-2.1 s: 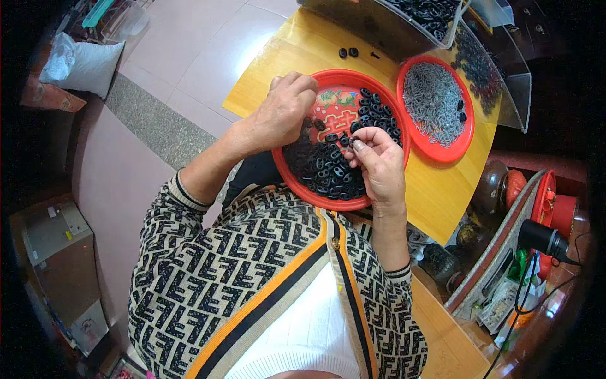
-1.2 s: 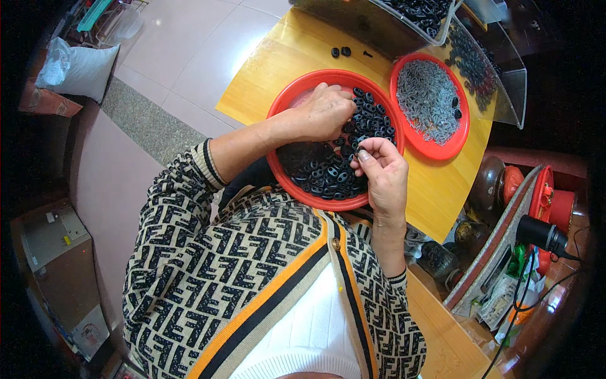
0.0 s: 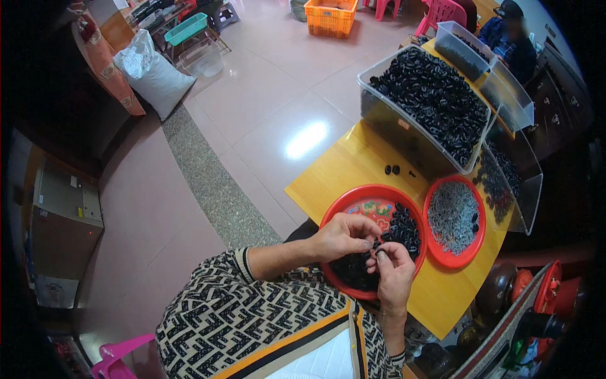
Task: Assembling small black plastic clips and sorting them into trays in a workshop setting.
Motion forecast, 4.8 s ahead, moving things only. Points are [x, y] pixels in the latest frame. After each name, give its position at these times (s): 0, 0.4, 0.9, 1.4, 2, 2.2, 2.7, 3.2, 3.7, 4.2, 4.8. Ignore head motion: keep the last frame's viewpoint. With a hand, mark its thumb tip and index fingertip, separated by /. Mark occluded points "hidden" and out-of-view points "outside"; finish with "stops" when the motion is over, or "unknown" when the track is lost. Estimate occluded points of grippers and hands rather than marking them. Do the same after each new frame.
black plastic clip piece: [378, 250] [378, 243] [377, 246] [376, 245] [376, 241] [378, 240] [378, 241] [393, 245] [390, 245] [385, 239] [388, 240]
black plastic clip piece: hidden hidden hidden hidden hidden hidden hidden [362, 224] [369, 233] [371, 238] [370, 239]
left hand: [369, 246]/[379, 235] [364, 240]/[376, 219] [368, 246]/[379, 222] [368, 247]/[378, 226] [368, 246]/[376, 230] [370, 245]/[378, 227] [373, 243]/[377, 229] [357, 225]/[362, 219] [363, 234]/[365, 228] [370, 244]/[376, 235] [369, 241]/[376, 232]
right hand: [382, 251]/[381, 247] [379, 247]/[380, 240] [376, 250]/[378, 242] [375, 252]/[379, 245] [376, 248]/[376, 241] [380, 244]/[380, 236] [378, 246]/[379, 240] [393, 248]/[393, 243] [391, 247]/[390, 241] [388, 241]/[385, 235] [388, 244]/[388, 243]

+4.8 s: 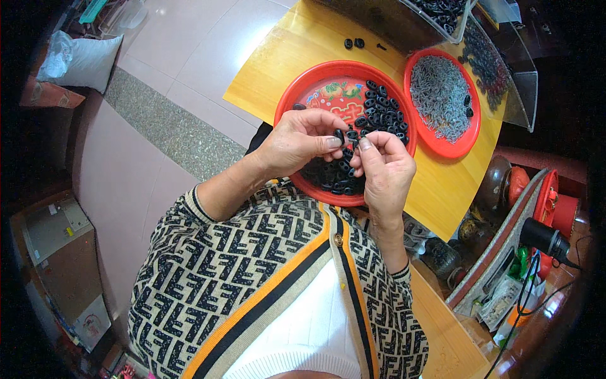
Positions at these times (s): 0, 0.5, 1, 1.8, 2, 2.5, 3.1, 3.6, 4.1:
black plastic clip piece: [363, 135] [360, 134] [354, 138] [352, 146] [352, 144] [352, 141] [353, 151] [351, 143] [368, 126]
black plastic clip piece: [339, 136] [342, 135] [345, 139] [344, 145] [344, 143] [344, 141] [347, 151] [346, 142] hidden
left hand: [338, 140]/[345, 127] [339, 140]/[347, 126] [343, 150]/[352, 131] [343, 149]/[352, 134] [342, 151]/[352, 136] [343, 147]/[352, 133] [342, 154]/[352, 140] [345, 151]/[353, 134] [331, 141]/[340, 109]
right hand: [364, 141]/[364, 139] [361, 137]/[361, 137] [358, 139]/[358, 139] [358, 147]/[355, 144] [359, 146]/[356, 144] [359, 143]/[356, 148] [358, 152]/[356, 148] [356, 144]/[354, 141] [374, 124]/[371, 126]

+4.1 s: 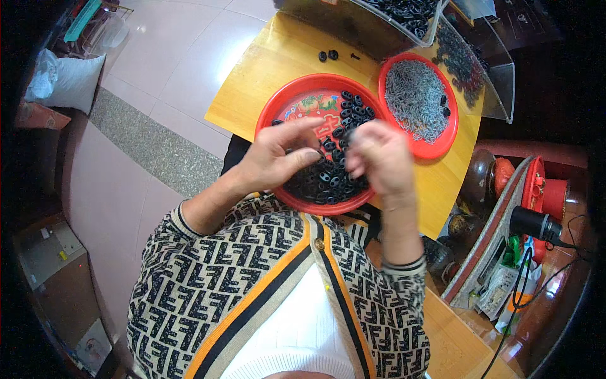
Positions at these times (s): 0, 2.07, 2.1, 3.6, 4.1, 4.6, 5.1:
black plastic clip piece: hidden hidden hidden hidden [332, 144] [346, 138] [344, 141]
left hand: [314, 155]/[322, 123] [301, 106]/[304, 97] [300, 108]/[303, 100] [315, 101]/[316, 93] [313, 103]/[317, 95] [318, 137]/[321, 131] [320, 139]/[325, 133]
right hand: [356, 137]/[353, 138] [304, 143]/[302, 134] [304, 143]/[302, 134] [322, 148]/[323, 140] [332, 149]/[333, 145] [355, 140]/[346, 130] [352, 144]/[346, 133]

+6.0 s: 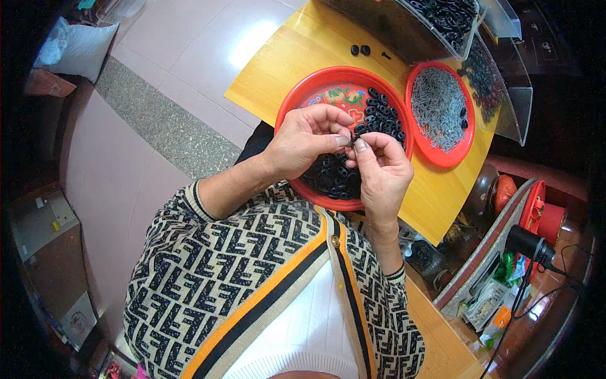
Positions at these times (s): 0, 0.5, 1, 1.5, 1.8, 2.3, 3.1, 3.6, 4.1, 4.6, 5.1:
black plastic clip piece: [356, 138] [356, 138] [354, 137] [372, 132] [391, 149] [376, 151] [360, 140] [368, 140] [363, 139] [360, 140] [355, 142]
left hand: [345, 139]/[349, 121] [345, 139]/[350, 121] [347, 140]/[351, 127] [349, 123]/[355, 107] [335, 130]/[343, 125] [334, 138]/[340, 133] [344, 144]/[349, 135] [341, 142]/[346, 132] [344, 147]/[351, 130] [346, 148]/[354, 132] [349, 151]/[357, 136]
right hand: [360, 141]/[361, 137] [360, 142]/[362, 136] [355, 144]/[358, 142] [379, 135]/[379, 133] [397, 152]/[397, 147] [382, 154]/[379, 143] [366, 143]/[360, 136] [372, 143]/[368, 138] [365, 142]/[366, 141] [362, 142]/[362, 140] [361, 143]/[359, 142]

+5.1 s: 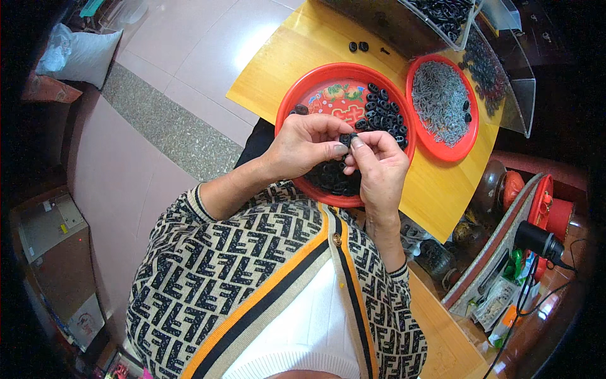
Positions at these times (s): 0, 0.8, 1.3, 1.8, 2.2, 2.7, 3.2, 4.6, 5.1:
black plastic clip piece: [352, 138] [351, 158] [359, 149] [354, 143] hidden hidden hidden hidden hidden
black plastic clip piece: [345, 140] [345, 157] [354, 149] [350, 143] hidden hidden hidden hidden hidden
left hand: [346, 147]/[354, 132] [340, 163]/[351, 150] [348, 156]/[359, 140] [343, 152]/[359, 132] [318, 101]/[325, 87] [337, 87]/[349, 81] [341, 89]/[344, 81] [347, 129]/[355, 112] [351, 133]/[356, 112]
right hand: [358, 138]/[357, 139] [355, 159]/[349, 150] [366, 153]/[362, 146] [359, 146]/[359, 146] [506, 107]/[498, 98] [373, 144]/[374, 142] [363, 148]/[360, 143] [363, 134]/[361, 126] [365, 138]/[366, 131]

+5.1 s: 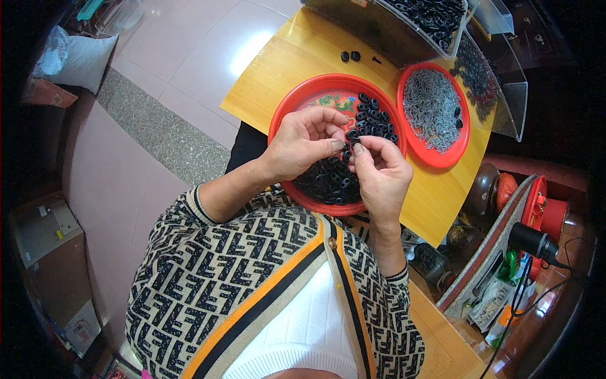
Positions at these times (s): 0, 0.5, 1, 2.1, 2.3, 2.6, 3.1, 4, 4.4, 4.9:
black plastic clip piece: [353, 142] [349, 143] [354, 136] [377, 152] [374, 148] [354, 142] [346, 143] [352, 141] [348, 141] [346, 152]
black plastic clip piece: hidden hidden hidden hidden [345, 139] [339, 142] [338, 136] [337, 141] [339, 142] [338, 151]
left hand: [342, 143]/[347, 122] [343, 145]/[347, 125] [348, 139]/[356, 124] [348, 133]/[347, 127] [344, 147]/[352, 135] [338, 147]/[343, 136] [338, 143]/[342, 127] [336, 148]/[339, 131] [337, 149]/[342, 134] [336, 152]/[343, 143]
right hand: [356, 148]/[357, 140] [351, 151]/[352, 145] [355, 141]/[354, 137] [380, 156]/[378, 149] [377, 151]/[375, 145] [359, 144]/[357, 139] [351, 146]/[348, 140] [353, 145]/[354, 140] [350, 143]/[350, 141] [352, 153]/[347, 145]

